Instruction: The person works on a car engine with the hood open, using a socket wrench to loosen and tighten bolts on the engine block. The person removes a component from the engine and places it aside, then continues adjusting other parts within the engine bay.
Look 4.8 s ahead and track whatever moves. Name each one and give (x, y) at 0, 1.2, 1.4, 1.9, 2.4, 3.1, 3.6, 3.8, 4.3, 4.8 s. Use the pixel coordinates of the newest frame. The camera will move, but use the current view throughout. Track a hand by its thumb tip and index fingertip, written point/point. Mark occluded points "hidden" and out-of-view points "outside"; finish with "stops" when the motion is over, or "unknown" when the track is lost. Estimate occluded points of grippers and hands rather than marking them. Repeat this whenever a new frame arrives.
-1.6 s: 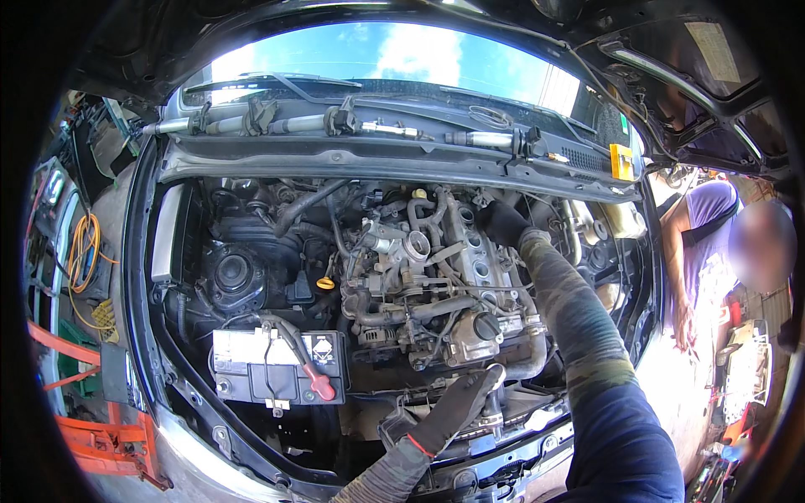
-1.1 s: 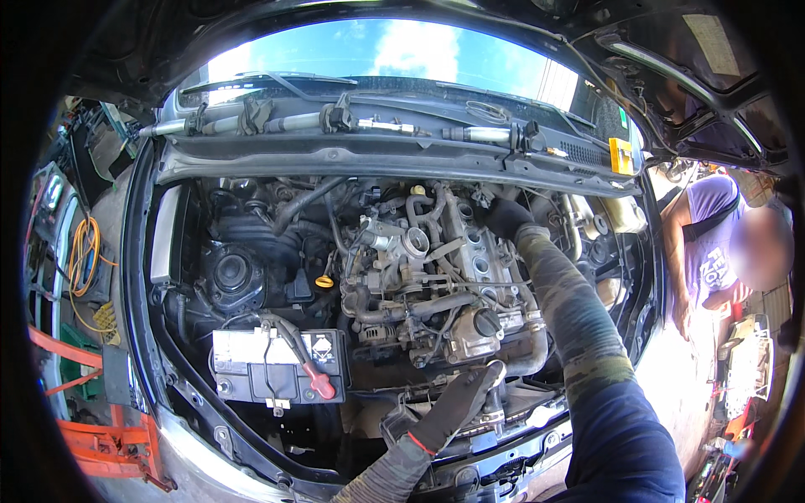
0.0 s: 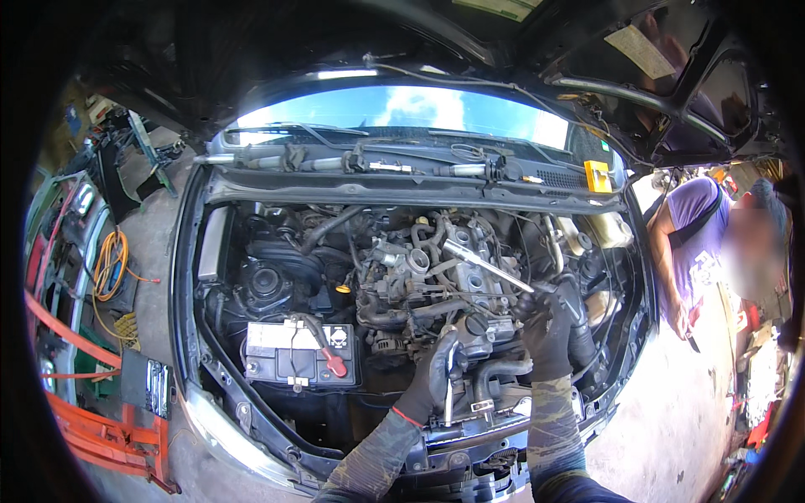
chrome ratchet wrench: (450, 384) (455, 382) (480, 368) (574, 273) (541, 181) (548, 179) stops
long chrome socket extension: (488, 267) (408, 190) stops
ignition coil with silver tube: (473, 169) (473, 169) (473, 169) (473, 169) (473, 169) (472, 170) (522, 187) (517, 253) (477, 235) hidden
left hand: (452, 331)/(464, 349) (461, 350)/(468, 354) (476, 342)/(489, 336) (384, 430)/(372, 413) (374, 455)/(356, 441) (380, 451)/(363, 441) (382, 453)/(368, 445) stops
right hand: (547, 288)/(536, 284) (515, 349)/(513, 336) (494, 404)/(498, 381) (588, 295)/(591, 281) (561, 195)/(560, 183) (482, 173)/(499, 166) (544, 188)/(555, 179) (528, 249)/(535, 229) (473, 249)/(472, 231) (473, 255)/(464, 249)

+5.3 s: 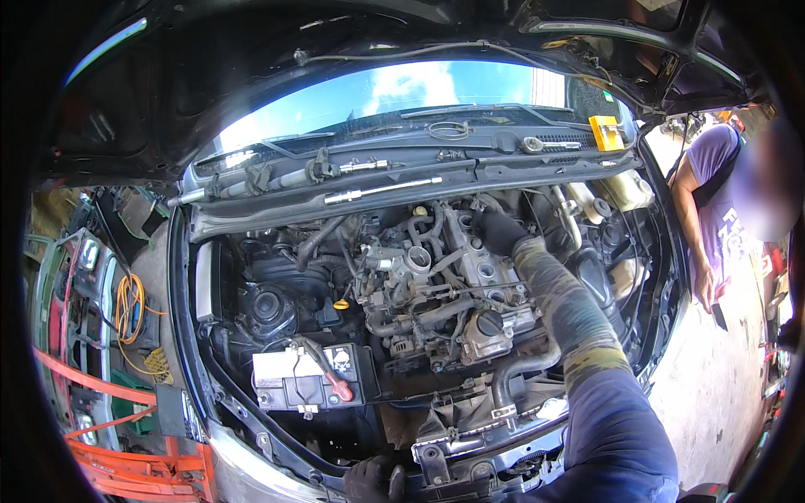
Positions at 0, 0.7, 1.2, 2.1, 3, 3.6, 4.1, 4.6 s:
ignition coil with silver tube: hidden (568, 385) (549, 457) (538, 434) (584, 407) (602, 387) (599, 394) (593, 402)
spark plug: hidden (510, 342) (507, 435) (478, 411) (484, 389) (488, 374) (585, 186) hidden
left hand: (401, 468)/(389, 458) (430, 444)/(422, 416) (511, 447)/(518, 425) (472, 423)/(468, 394) (326, 418)/(314, 373) (488, 372)/(495, 366) (582, 196)/(581, 180) (582, 165)/(584, 142)
right hand: (480, 234)/(475, 225) (586, 401)/(583, 381) (570, 461)/(560, 442) (559, 436)/(540, 417) (591, 421)/(581, 402) (614, 398)/(599, 386) (616, 403)/(596, 395) (609, 409)/(592, 401)

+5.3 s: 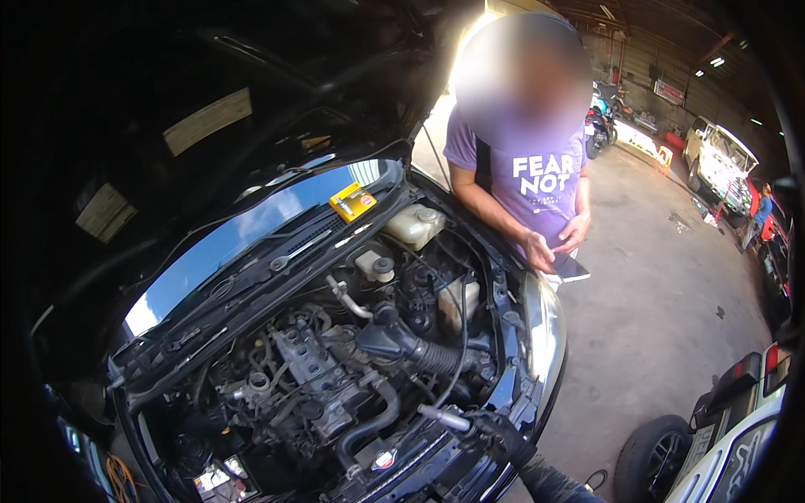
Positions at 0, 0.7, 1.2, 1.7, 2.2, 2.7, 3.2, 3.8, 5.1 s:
ignition coil with silver tube: (450, 420) (445, 402) (444, 394) (439, 395) (435, 399) (434, 402) (437, 406) (377, 407) hidden
left hand: outside outside outside (164, 499)/(154, 483) (154, 482)/(146, 471) unknown
right hand: (480, 420)/(464, 416) (474, 406)/(464, 402) (474, 400)/(462, 393) (464, 404)/(455, 389) (464, 397)/(449, 390) (466, 399)/(453, 392) (472, 405)/(457, 402) (405, 406)/(404, 394) (368, 427)/(336, 356)

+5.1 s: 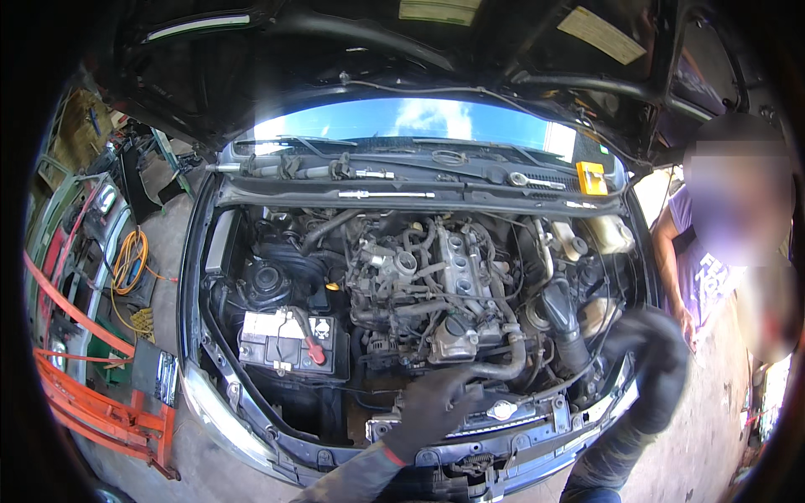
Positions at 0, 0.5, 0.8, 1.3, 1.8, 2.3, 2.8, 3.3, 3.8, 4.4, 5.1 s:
left hand: (469, 400)/(467, 378) (525, 415)/(522, 398) (524, 414)/(520, 396) (521, 407)/(514, 393) (525, 402)/(516, 386) (527, 407)/(518, 389) (525, 413)/(517, 395) stops
right hand: (646, 378)/(649, 311) (421, 208)/(427, 189) (426, 204)/(446, 195) (394, 203)/(401, 198) (343, 194)/(331, 191) (356, 163)/(345, 142) (482, 281)/(483, 275) (464, 221)/(464, 212) (464, 221)/(468, 215) (460, 224)/(466, 209) (543, 188)/(541, 181)

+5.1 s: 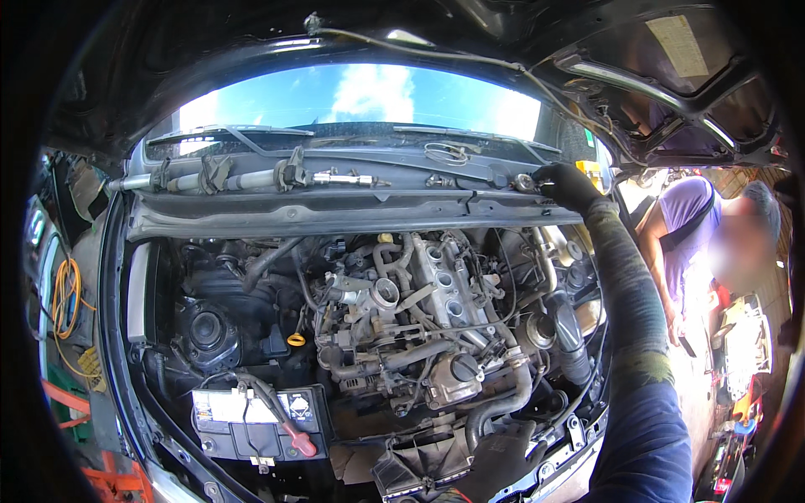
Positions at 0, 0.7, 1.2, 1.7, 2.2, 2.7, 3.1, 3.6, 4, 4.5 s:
chrome ratchet wrench: (535, 184) (549, 223) (472, 240) (461, 240) (461, 246) (455, 244) (459, 242) (420, 233) (410, 244) (396, 259)
left hand: (543, 444)/(531, 423) (546, 443)/(533, 424) (545, 445)/(535, 425) (547, 445)/(537, 423) (544, 443)/(535, 423) (528, 456)/(522, 433) stops
right hand: (542, 189)/(538, 180) (545, 247)/(541, 208) (471, 252)/(472, 237) (462, 250)/(461, 234) (460, 256)/(467, 244) (462, 263)/(472, 258) (464, 255)/(472, 237) (369, 233)/(378, 228) (437, 285)/(438, 279) (394, 263)/(400, 248)

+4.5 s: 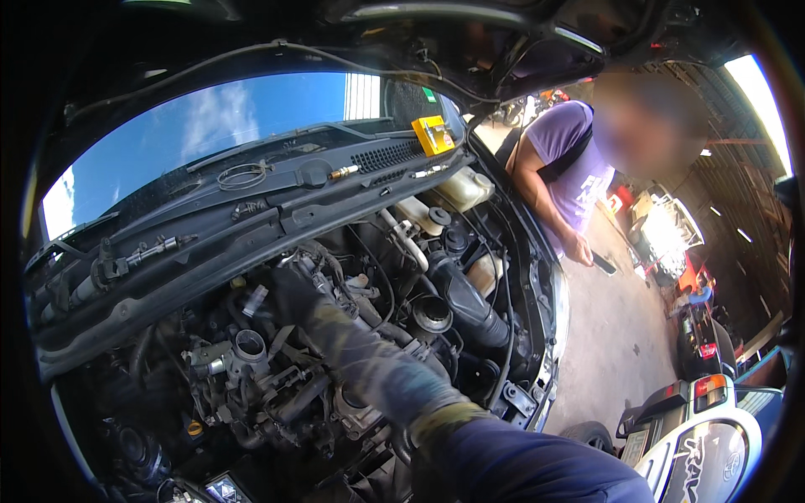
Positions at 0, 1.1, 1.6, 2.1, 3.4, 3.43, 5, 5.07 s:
left hand: (477, 444)/(459, 425) (482, 435)/(464, 413) (485, 438)/(465, 415) (468, 447)/(452, 417) (447, 443)/(443, 423) (452, 445)/(448, 425) (264, 273)/(261, 243) (276, 279)/(271, 248)
right hand: (256, 305)/(256, 286) (234, 270)/(233, 261) (338, 288)/(336, 282) (223, 276)/(227, 267) (519, 336)/(525, 321) (513, 342)/(519, 325) (507, 359)/(508, 350) (507, 359)/(507, 350)

